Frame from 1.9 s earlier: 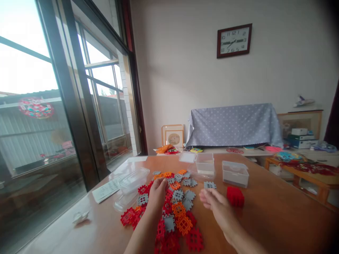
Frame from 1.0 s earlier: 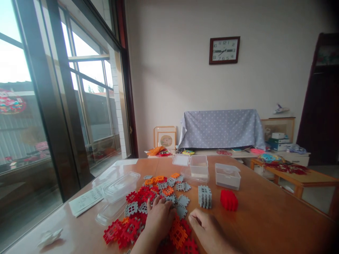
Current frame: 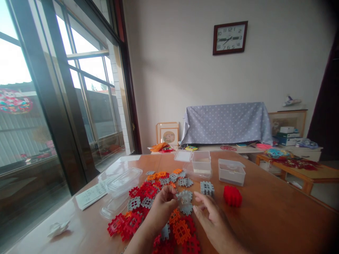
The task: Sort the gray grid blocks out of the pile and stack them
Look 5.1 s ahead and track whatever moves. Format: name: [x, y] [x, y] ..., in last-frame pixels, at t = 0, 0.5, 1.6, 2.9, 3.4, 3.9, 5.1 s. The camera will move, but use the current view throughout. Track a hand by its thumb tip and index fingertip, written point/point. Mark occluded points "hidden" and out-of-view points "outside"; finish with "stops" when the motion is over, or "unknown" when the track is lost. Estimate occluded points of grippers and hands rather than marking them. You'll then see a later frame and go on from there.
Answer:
gray open-grid block: [184, 197] [191, 202] [207, 183] [207, 187] stops
solid gray toothed block: [186, 209] [186, 209] [186, 209] [186, 209] [186, 209] [190, 206] [179, 198]
left hand: [179, 204]/[177, 195] [188, 202]/[185, 202] [183, 195]/[181, 196] [184, 196]/[181, 199] [184, 196]/[181, 199] [189, 218]/[189, 216] [176, 205]/[178, 194]
right hand: [196, 207]/[194, 194] [197, 201]/[193, 202] [216, 188]/[215, 181] [217, 196]/[216, 199] [216, 194]/[213, 194] [201, 221]/[200, 228] outside/[195, 243]

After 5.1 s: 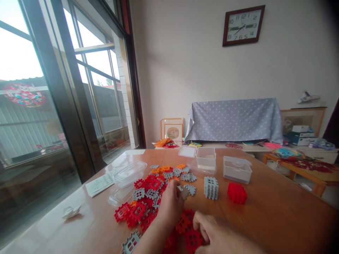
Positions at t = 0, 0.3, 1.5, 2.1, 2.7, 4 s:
solid gray toothed block: [183, 192] [182, 187] [205, 234] [197, 220] [213, 225] [212, 216]
solid gray toothed block: hidden hidden hidden [165, 216] [167, 212] [199, 201]
left hand: [180, 198]/[181, 188] [178, 193]/[177, 185] [182, 203]/[186, 199] [164, 185]/[164, 185] [166, 226]/[168, 210] [193, 193]/[198, 195]
right hand: [205, 251]/[197, 234] [194, 226]/[187, 216] [209, 220]/[207, 218] [204, 222]/[209, 233] [211, 217]/[209, 213] [203, 211]/[198, 189]

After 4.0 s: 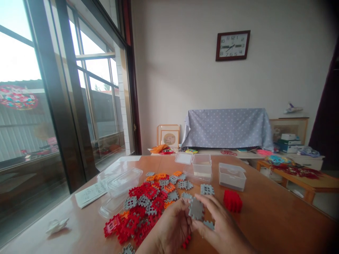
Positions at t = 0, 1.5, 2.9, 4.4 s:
solid gray toothed block: [196, 209] [208, 225] [209, 227] hidden
solid gray toothed block: [186, 197] [186, 197] [191, 197] [209, 225]
left hand: [190, 201]/[194, 202] [178, 203]/[179, 201] [191, 202]/[190, 202] [197, 218]/[196, 211]
right hand: [200, 220]/[194, 197] [212, 242]/[205, 221] [209, 221]/[206, 210] [216, 240]/[204, 221]

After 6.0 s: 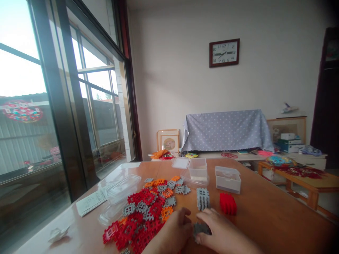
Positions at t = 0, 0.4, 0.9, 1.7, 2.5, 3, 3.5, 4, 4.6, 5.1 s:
solid gray toothed block: hidden [173, 201] [180, 203] [191, 205] [201, 228] [200, 232] stops
left hand: [193, 230]/[193, 217] [170, 201]/[170, 198] [180, 204]/[173, 199] [186, 198]/[184, 205] [189, 219]/[189, 214] [189, 228]/[191, 215] [188, 228]/[191, 215] [194, 236]/[194, 217] [194, 252]/[193, 227] [192, 244]/[194, 225]
right hand: [200, 236]/[199, 228] [199, 209]/[203, 221] [197, 209]/[202, 220] [202, 214]/[195, 195] [212, 240]/[198, 222] [210, 246]/[199, 230] [206, 248]/[196, 221] [208, 247]/[194, 224] [213, 239]/[201, 217] [215, 238]/[215, 238]

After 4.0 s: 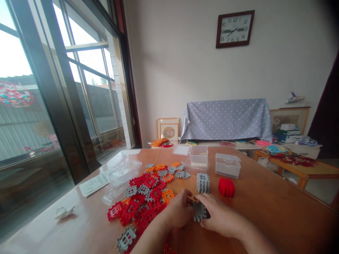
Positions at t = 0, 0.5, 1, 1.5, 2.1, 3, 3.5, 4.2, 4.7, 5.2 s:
solid gray toothed block: hidden hidden hidden hidden hidden hidden [158, 178] [192, 193] [198, 201] [199, 209]
left hand: [193, 214]/[193, 199] [194, 228]/[193, 207] [191, 221]/[193, 205] [190, 219]/[192, 205] [160, 186]/[159, 180] [157, 175]/[157, 179] [157, 177]/[156, 180] [188, 188]/[186, 194] [186, 197]/[186, 193] [190, 206]/[189, 198]
right hand: [207, 223]/[193, 204] [212, 217]/[201, 198] [213, 216]/[212, 216] [213, 213]/[213, 215] [208, 206]/[207, 206] [202, 199]/[205, 203] [202, 199]/[202, 198] [199, 203]/[193, 184] [206, 210]/[198, 197] [208, 224]/[200, 207]

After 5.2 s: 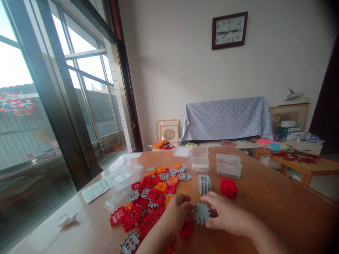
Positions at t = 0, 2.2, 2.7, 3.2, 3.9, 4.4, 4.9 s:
left hand: [192, 209]/[192, 200] [166, 175]/[166, 176] [184, 177]/[181, 171] [180, 187]/[177, 187] [172, 176]/[173, 177] [168, 178]/[168, 176] [182, 185]/[178, 179]

